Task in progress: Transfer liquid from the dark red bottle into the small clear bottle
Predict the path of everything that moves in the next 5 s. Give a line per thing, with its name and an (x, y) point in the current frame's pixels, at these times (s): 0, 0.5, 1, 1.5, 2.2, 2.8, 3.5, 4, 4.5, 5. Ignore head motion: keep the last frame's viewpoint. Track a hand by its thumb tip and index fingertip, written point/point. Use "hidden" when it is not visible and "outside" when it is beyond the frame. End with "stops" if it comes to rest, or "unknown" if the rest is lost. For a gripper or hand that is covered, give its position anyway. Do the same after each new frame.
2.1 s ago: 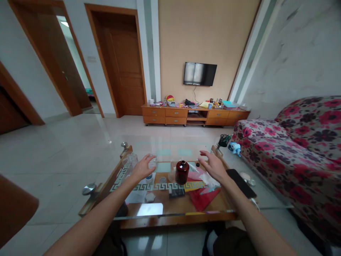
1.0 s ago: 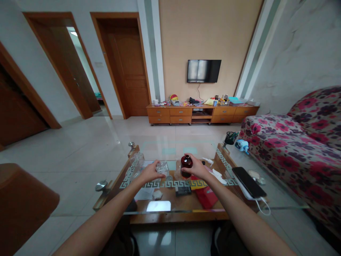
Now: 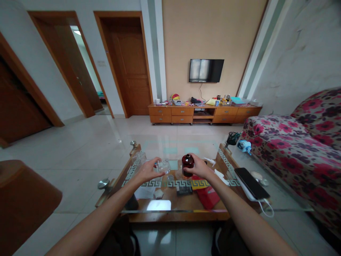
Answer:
dark red bottle: (188, 165) (181, 164) (180, 164) stops
small clear glass container: (163, 166) (168, 161) stops
left hand: (165, 173)/(162, 163) (171, 168)/(167, 157) (169, 168)/(164, 158) (169, 168)/(165, 157) (167, 167)/(166, 155) (166, 167)/(170, 154) (169, 165)/(171, 154) (167, 165)/(171, 154) stops
right hand: (186, 169)/(187, 155) (181, 170)/(179, 155) (179, 172)/(176, 156) (180, 171)/(178, 156) (179, 174)/(177, 157) stops

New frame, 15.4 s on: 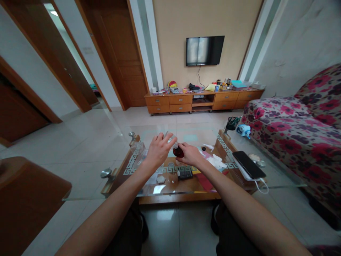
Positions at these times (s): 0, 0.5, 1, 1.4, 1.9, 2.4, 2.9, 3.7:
dark red bottle: (178, 151) (180, 151) (182, 152) (185, 152) (188, 153) stops
small clear glass container: (170, 142) (172, 139) (176, 139) (181, 138) (187, 138) (192, 138) (193, 137) (190, 134)
left hand: (170, 145)/(177, 140) (173, 143)/(179, 140) (176, 144)/(182, 141) (183, 144)/(188, 140) (191, 143)/(193, 141) (195, 143)/(196, 142) (197, 143)/(198, 143) (191, 140)/(196, 138)
right hand: (178, 159)/(178, 147) (178, 158)/(180, 146) (180, 159)/(181, 146) (182, 158)/(184, 146) (184, 158)/(187, 147) (186, 157)/(190, 148) stops

